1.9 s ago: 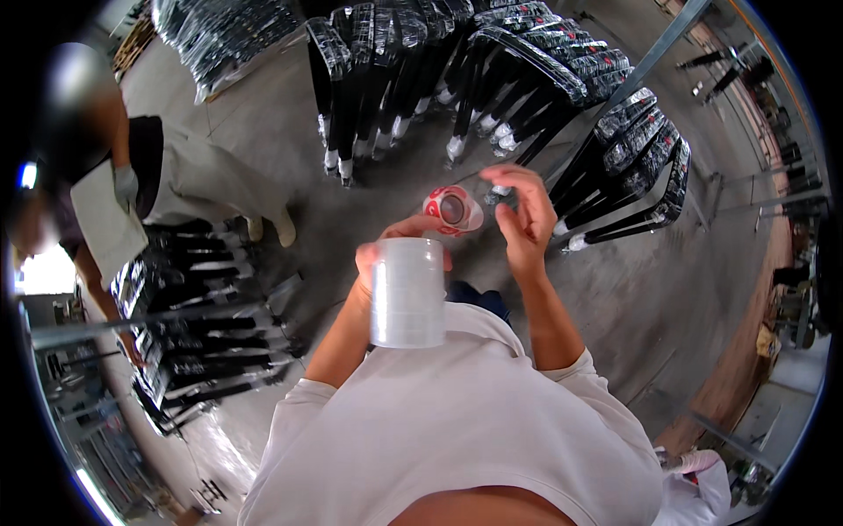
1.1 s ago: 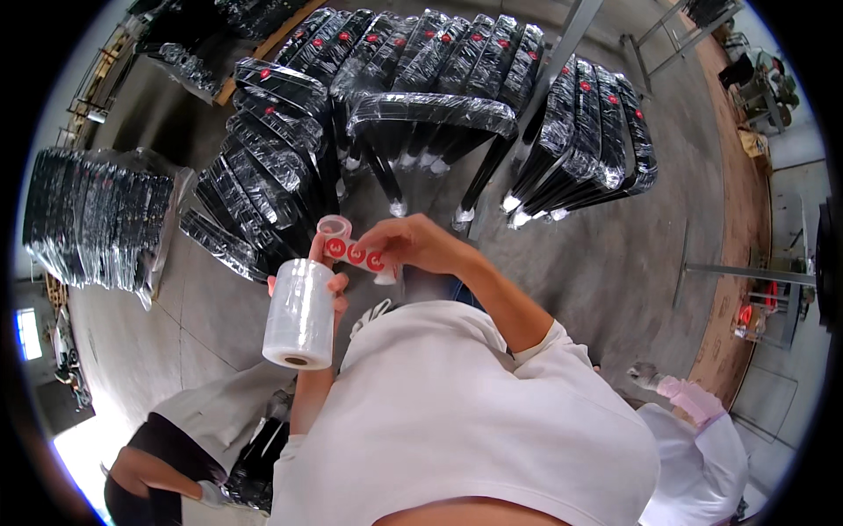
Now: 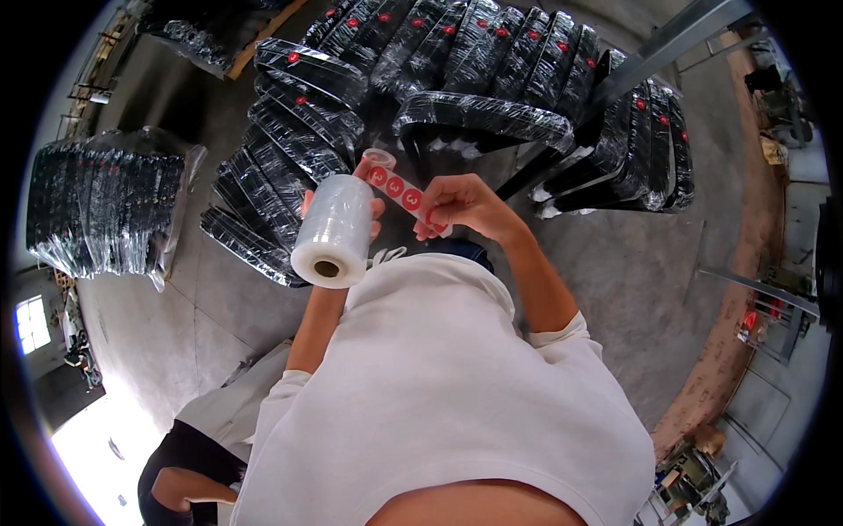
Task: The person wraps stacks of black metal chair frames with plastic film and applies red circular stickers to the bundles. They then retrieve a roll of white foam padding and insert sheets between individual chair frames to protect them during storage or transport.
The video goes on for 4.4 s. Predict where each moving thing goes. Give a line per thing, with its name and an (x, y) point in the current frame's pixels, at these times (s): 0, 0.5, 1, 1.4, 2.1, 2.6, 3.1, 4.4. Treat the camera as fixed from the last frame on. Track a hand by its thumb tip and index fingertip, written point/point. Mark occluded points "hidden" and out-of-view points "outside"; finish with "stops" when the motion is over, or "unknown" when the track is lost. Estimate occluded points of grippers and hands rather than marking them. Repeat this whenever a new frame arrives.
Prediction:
roll of clear plastic film: (335, 231) (331, 235) (362, 238) (425, 227) (421, 236) (434, 248) (433, 254) (335, 270)
roll of red circular stickers: (382, 170) (371, 177) (389, 184) (390, 164) (392, 172) (402, 184) (403, 191) (292, 241)
red circular sticker: hidden (514, 122) (470, 112) (410, 164) (415, 177) (430, 190) (506, 108) (484, 113)
red circular sticker: hidden (509, 112) (470, 101) (410, 168) (411, 182) (434, 198) (428, 199) (332, 131)
left hand: (308, 189)/(365, 161) (306, 200)/(355, 170) (329, 198)/(379, 188) (414, 193)/(420, 178) (415, 200)/(422, 189) (422, 211)/(432, 205) (415, 213)/(426, 212) (304, 249)/(311, 230)
right hand: (433, 219)/(423, 212) (510, 108)/(506, 105) (470, 101)/(465, 96) (414, 162)/(415, 154) (420, 174)/(419, 166) (440, 182)/(444, 173) (509, 104)/(504, 101) (325, 132)/(328, 127)

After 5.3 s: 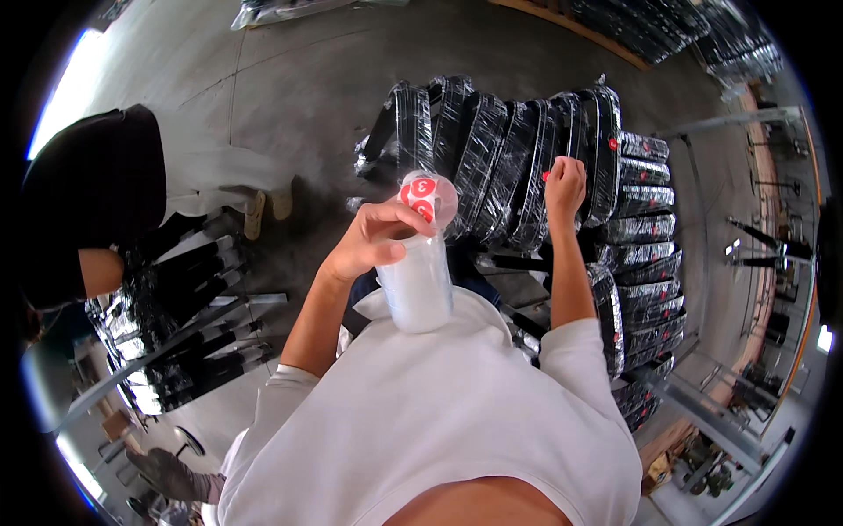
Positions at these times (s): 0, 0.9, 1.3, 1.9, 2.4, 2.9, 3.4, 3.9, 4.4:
roll of clear plastic film: (416, 276) (364, 226) (387, 222) (402, 232) (385, 228) (382, 234) (390, 233) (402, 235) (388, 237)
roll of red circular stickers: (427, 199) (423, 140) (442, 155) (457, 172) (434, 166) (438, 169) (448, 180) (445, 181) (434, 182)
red circular sticker: hidden (462, 167) (473, 180) (475, 191) (534, 153) (510, 172) stops
red circular sticker: hidden hidden hidden hidden hidden hidden (459, 179) (478, 180) (474, 164)
left hand: (402, 253)/(426, 230) (322, 168)/(389, 123) (349, 160)/(416, 131) (376, 170)/(434, 148) (359, 176)/(411, 146) (361, 178)/(412, 148) (369, 180)/(427, 158) (379, 186)/(429, 169) (368, 191)/(413, 167)
right hand: (553, 163)/(560, 163) (469, 179)/(458, 156) (468, 191)/(445, 170) (478, 190)/(474, 183) (538, 152)/(535, 148) (511, 160)/(518, 151) (460, 183)/(447, 170) (485, 176)/(485, 173) (476, 161)/(474, 142)

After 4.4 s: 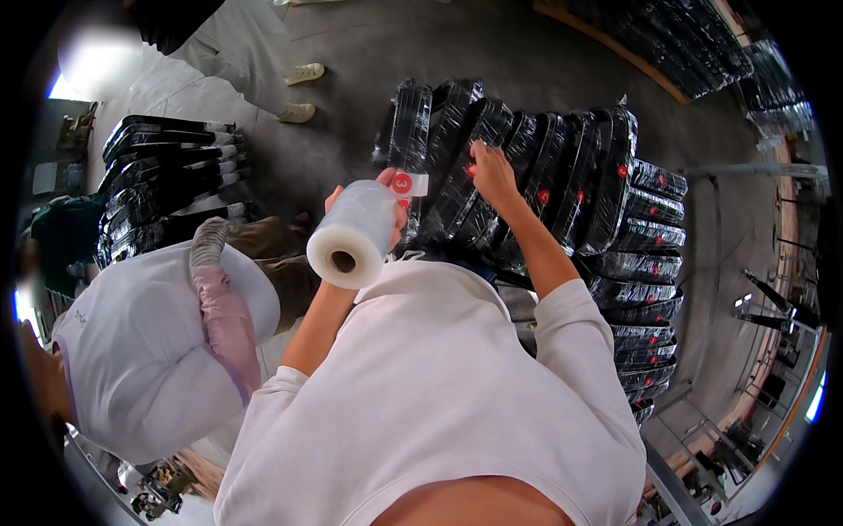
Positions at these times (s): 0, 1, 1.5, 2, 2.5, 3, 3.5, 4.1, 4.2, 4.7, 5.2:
roll of clear plastic film: (353, 234) (364, 231) (357, 266) (356, 281) (362, 284) (372, 282) (381, 281) (377, 280) (367, 285) (342, 289) (340, 259)
roll of red circular stickers: (406, 185) (416, 197) (388, 217) (380, 227) (375, 226) (371, 225) (378, 222) (373, 224) (364, 228) (357, 237) (376, 218)
red circular sticker: hidden hidden hidden hidden (371, 224) (377, 222) (386, 217) (401, 156) (416, 143) (410, 146) (406, 148)
left hand: (338, 188)/(388, 168) (350, 174)/(415, 172) (330, 217)/(382, 205) (321, 232)/(372, 216) (321, 239)/(371, 214) (333, 239)/(376, 210) (345, 232)/(379, 207) (341, 233)/(381, 206) (333, 240)/(371, 211) (310, 241)/(350, 220) (334, 202)/(376, 201)
right hand: (472, 168)/(473, 149) (422, 195)/(422, 193) (452, 144)/(450, 126) (446, 141)/(447, 136) (383, 197)/(381, 182) (384, 226)/(377, 214) (391, 217)/(383, 207) (403, 169)/(402, 164) (418, 139)/(416, 137) (396, 154)/(406, 121) (382, 189)/(395, 156)

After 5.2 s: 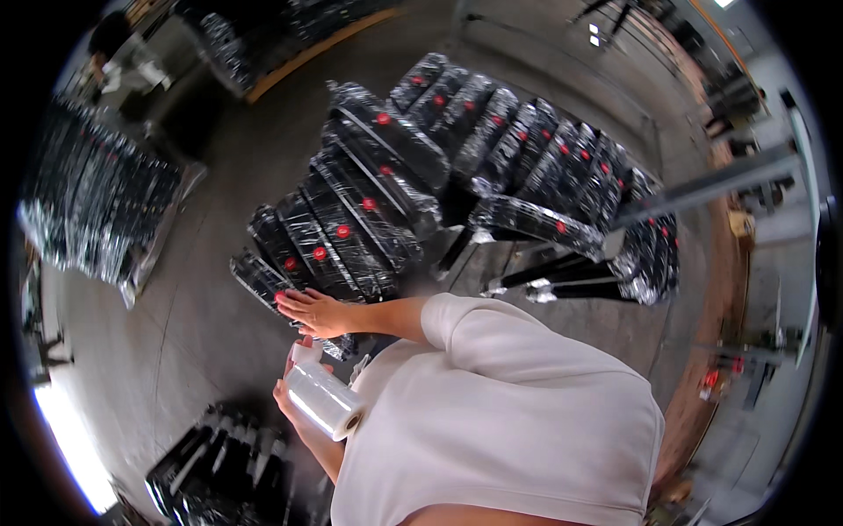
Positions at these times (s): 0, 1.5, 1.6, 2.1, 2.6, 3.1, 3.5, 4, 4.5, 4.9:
roll of clear plastic film: (324, 398) (605, 443) (614, 447) (666, 454) (674, 465) (690, 456) (706, 456) (727, 429) (740, 408) (744, 412)
roll of red circular stickers: (307, 354) (629, 434) (634, 439) (661, 462) (672, 472) (688, 466) (693, 482) (712, 463) (736, 432) (733, 439)
left hand: (275, 378)/(297, 346) (632, 426)/(625, 423) (641, 432)/(632, 430) (681, 448)/(672, 459) (683, 460)/(676, 468) (695, 453)/(689, 461) (711, 451)/(706, 459) (727, 428)/(727, 431) (740, 408)/(741, 410) (745, 410)/(745, 414)
right hand: (304, 332)/(282, 307) (624, 432)/(625, 422) (627, 437)/(628, 428) (666, 459)/(665, 455) (673, 469)/(671, 467) (688, 463)/(686, 461) (692, 482)/(691, 481) (713, 462)/(712, 462) (738, 432)/(736, 431) (732, 439)/(731, 439)

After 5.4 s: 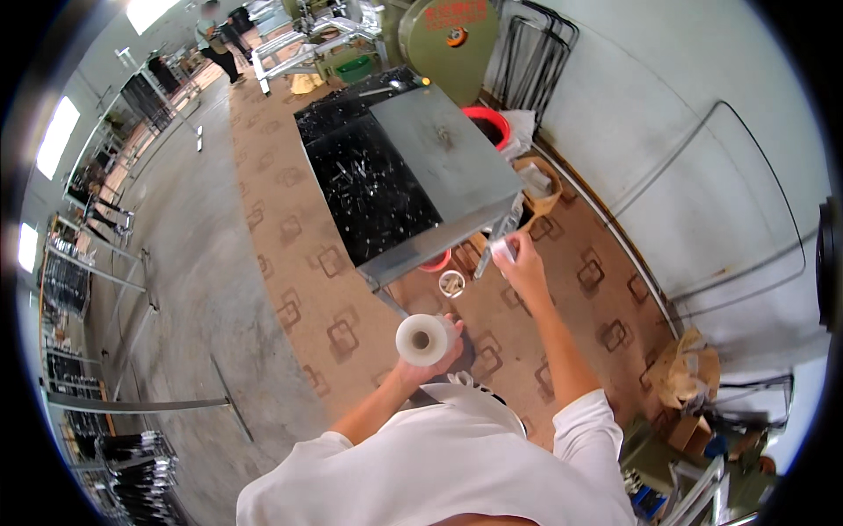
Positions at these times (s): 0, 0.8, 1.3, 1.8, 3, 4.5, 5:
roll of clear plastic film: (425, 339) (423, 283) (463, 368) (494, 512) outside hidden hidden
roll of red circular stickers: (502, 250) (452, 158) (524, 168) hidden hidden hidden hidden
left hand: (432, 324)/(447, 316) (413, 287)/(422, 266) (458, 381)/(451, 364) (498, 519)/(481, 515) outside unknown
right hand: (498, 253)/(508, 240) (449, 163)/(439, 157) (459, 322)/(435, 341) unknown

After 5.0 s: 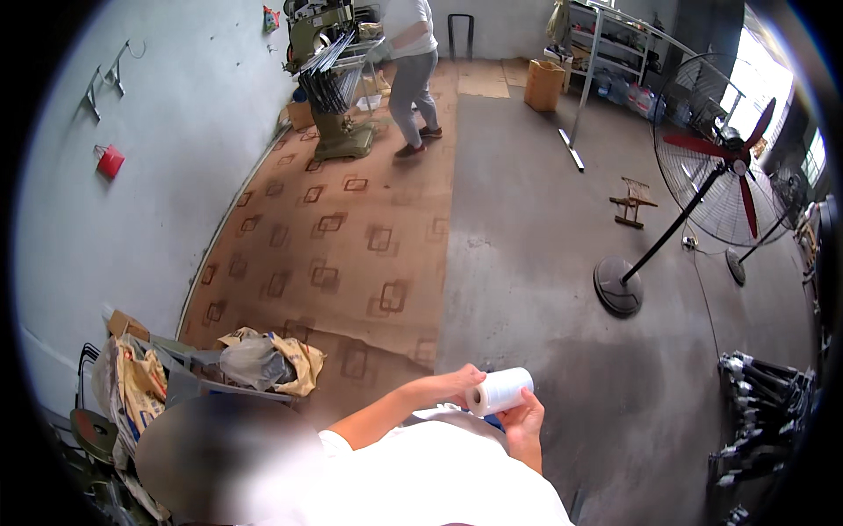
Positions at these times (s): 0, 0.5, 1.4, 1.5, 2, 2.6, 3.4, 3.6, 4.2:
roll of clear plastic film: (501, 391) (538, 253) (585, 123) (585, 110) (570, 83) (576, 67) (575, 45) (580, 48) (610, 56)
left hand: (483, 370)/(483, 385) (523, 239)/(517, 252) (577, 121)/(574, 125) (575, 110)/(574, 114) (555, 81)/(557, 86) (555, 52)/(556, 56) (569, 48)/(571, 53) (573, 48)/(575, 51) (606, 53)/(607, 56)
right hand: (525, 387)/(515, 378) (558, 239)/(541, 248) (598, 118)/(583, 118) (596, 105)/(582, 106) (579, 77)/(564, 80) (584, 64)/(571, 64) (581, 45)/(574, 44) (587, 50)/(581, 47) (617, 57)/(614, 58)

